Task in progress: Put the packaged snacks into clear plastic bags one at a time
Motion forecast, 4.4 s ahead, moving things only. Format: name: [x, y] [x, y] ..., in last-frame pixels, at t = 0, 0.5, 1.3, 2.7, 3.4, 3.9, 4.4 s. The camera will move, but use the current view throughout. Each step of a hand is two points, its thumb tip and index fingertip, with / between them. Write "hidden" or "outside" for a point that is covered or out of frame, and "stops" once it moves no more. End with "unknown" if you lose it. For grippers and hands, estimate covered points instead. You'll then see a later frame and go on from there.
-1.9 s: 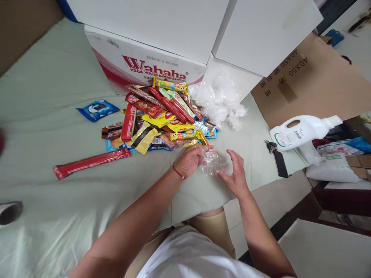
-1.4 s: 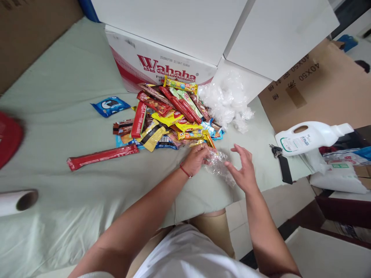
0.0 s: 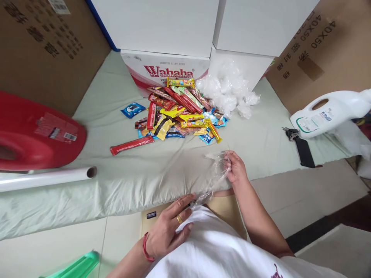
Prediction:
clear plastic sheet: [213, 178] [220, 180] [194, 174] [196, 171] stops
yellow snack bar: [193, 124] [193, 124] [193, 124] [193, 124] [193, 91] [190, 97] [210, 116]
red snack bar: [182, 101] [182, 101] [182, 101] [182, 101] [182, 101] [180, 99] [201, 123]
left hand: [187, 224]/[194, 221] [221, 169]/[218, 172] [167, 167]/[165, 163] [177, 153]/[176, 142] unknown
right hand: [227, 153]/[229, 154] [227, 152]/[228, 154] [223, 153]/[220, 154] [205, 126]/[202, 125] [196, 99]/[198, 98] [185, 112]/[194, 102] [205, 129]/[205, 122]

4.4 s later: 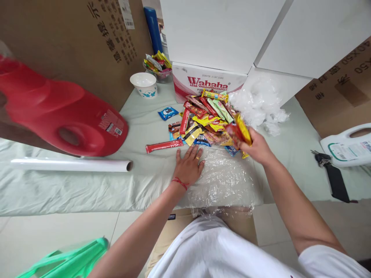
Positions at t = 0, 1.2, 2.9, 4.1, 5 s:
yellow snack bar: [243, 130] [214, 177] [220, 177] stops
red snack bar: [234, 135] [216, 171] [220, 171] stops
yellow snack bar: [241, 144] [241, 144] [217, 165] [220, 164] [220, 164]
right hand: [237, 142]/[237, 135] [221, 182]/[219, 173] [218, 169]/[215, 165] [232, 200]/[225, 197] [231, 180]/[226, 178]

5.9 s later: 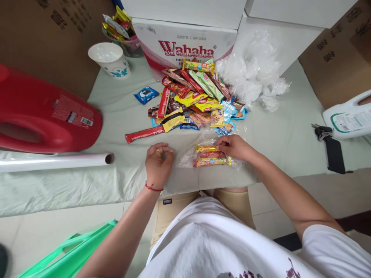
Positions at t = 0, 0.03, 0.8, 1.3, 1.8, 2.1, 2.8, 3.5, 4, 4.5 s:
clear plastic sheet: [209, 155] [209, 155] [206, 155] [212, 149] [215, 148] [212, 150] [209, 154] [208, 157] [207, 156] [209, 154]
yellow snack bar: [213, 161] [213, 161] [213, 161] [218, 159] [216, 159] [215, 159] [215, 160] [203, 163] stops
red snack bar: [211, 155] [211, 155] [211, 155] [216, 154] [215, 153] [215, 153] [212, 154] [202, 156] [202, 157] [204, 155]
yellow snack bar: [208, 148] [208, 148] [208, 148] [211, 147] [215, 147] [214, 146] [207, 148] stops
left hand: [171, 151]/[172, 151] [174, 151]/[174, 150] [175, 145]/[174, 148] [211, 161]/[215, 152] [207, 156]/[209, 145] [205, 156]/[208, 145] [205, 155]/[208, 148] [185, 150]/[185, 132] [167, 150]/[169, 143] [194, 156]/[193, 157]
right hand: [217, 148]/[217, 150] [217, 148]/[217, 150] [215, 148]/[216, 150] [215, 147]/[217, 147] [246, 146]/[245, 145] [221, 132]/[219, 132] [215, 146]/[212, 148] [210, 166]/[202, 165] [210, 166]/[196, 162] [208, 164]/[194, 161]

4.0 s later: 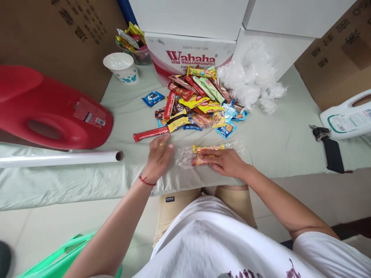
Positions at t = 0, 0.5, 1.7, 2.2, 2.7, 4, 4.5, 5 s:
clear plastic sheet: [209, 154] [211, 152] [216, 151] [210, 148] [217, 149] [297, 107] [293, 73] [293, 73]
yellow snack bar: [205, 161] [206, 159] [218, 155] [210, 153] [218, 153] [299, 107] [293, 74] [293, 74]
red snack bar: [204, 155] [207, 153] [217, 151] [211, 149] [217, 149] [294, 107] [295, 69] [295, 69]
yellow snack bar: [209, 148] [210, 146] [213, 146] [211, 145] [214, 144] [305, 103] hidden hidden
left hand: [172, 147]/[174, 141] [197, 153]/[196, 154] [210, 159]/[211, 149] [204, 163]/[211, 152] [213, 165]/[216, 149] unknown
right hand: [212, 163]/[199, 159] [210, 162]/[197, 159] [229, 144]/[231, 149] [212, 160]/[206, 150] [237, 162]/[232, 159] [296, 105]/[300, 108] [303, 81]/[298, 84] [253, 108]/[251, 107]

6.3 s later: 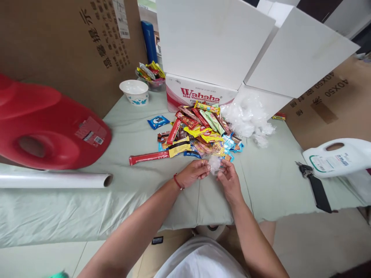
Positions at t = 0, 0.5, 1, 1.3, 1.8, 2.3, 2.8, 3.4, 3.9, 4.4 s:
crumpled clear plastic sheet: [215, 164] [217, 171] [216, 172] [215, 170] [218, 172] [214, 177] [214, 184] [223, 166] [222, 168] [226, 170]
left hand: [212, 167]/[207, 171] [218, 179]/[214, 155] [218, 175]/[212, 174] [217, 172]/[211, 172] [212, 171]/[210, 172] [214, 166]/[210, 167] [215, 170]/[213, 170] [219, 176]/[218, 177] [217, 173]/[212, 178] [215, 175]/[208, 176]
right hand: [219, 171]/[221, 163] [225, 169]/[226, 169] [229, 171]/[229, 167] [218, 178]/[222, 173] [228, 178]/[229, 179] [231, 175]/[228, 179] [220, 180]/[217, 174] [229, 167]/[228, 170] [235, 167]/[231, 172] [244, 172]/[242, 175]

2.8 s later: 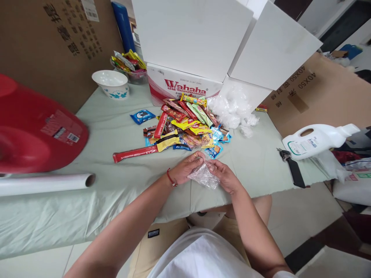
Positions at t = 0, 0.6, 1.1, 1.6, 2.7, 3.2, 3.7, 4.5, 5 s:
crumpled clear plastic sheet: [205, 174] [212, 156] [212, 158] [217, 159] [210, 164] [206, 157] [208, 158] [206, 156] [209, 166]
left hand: [204, 159]/[203, 160] [209, 164]/[208, 166] [207, 161]/[202, 167] [205, 164]/[198, 166] [204, 163]/[200, 165] [193, 149]/[192, 155] [190, 145]/[189, 150] [190, 145]/[187, 146] [207, 171]/[200, 165]
right hand: [210, 168]/[207, 164] [218, 156]/[217, 160] [223, 156]/[220, 161] [232, 159]/[230, 162] [236, 155]/[228, 152] [224, 152]/[223, 154] [235, 161]/[233, 163] [234, 167]/[231, 167] [217, 186]/[207, 183]

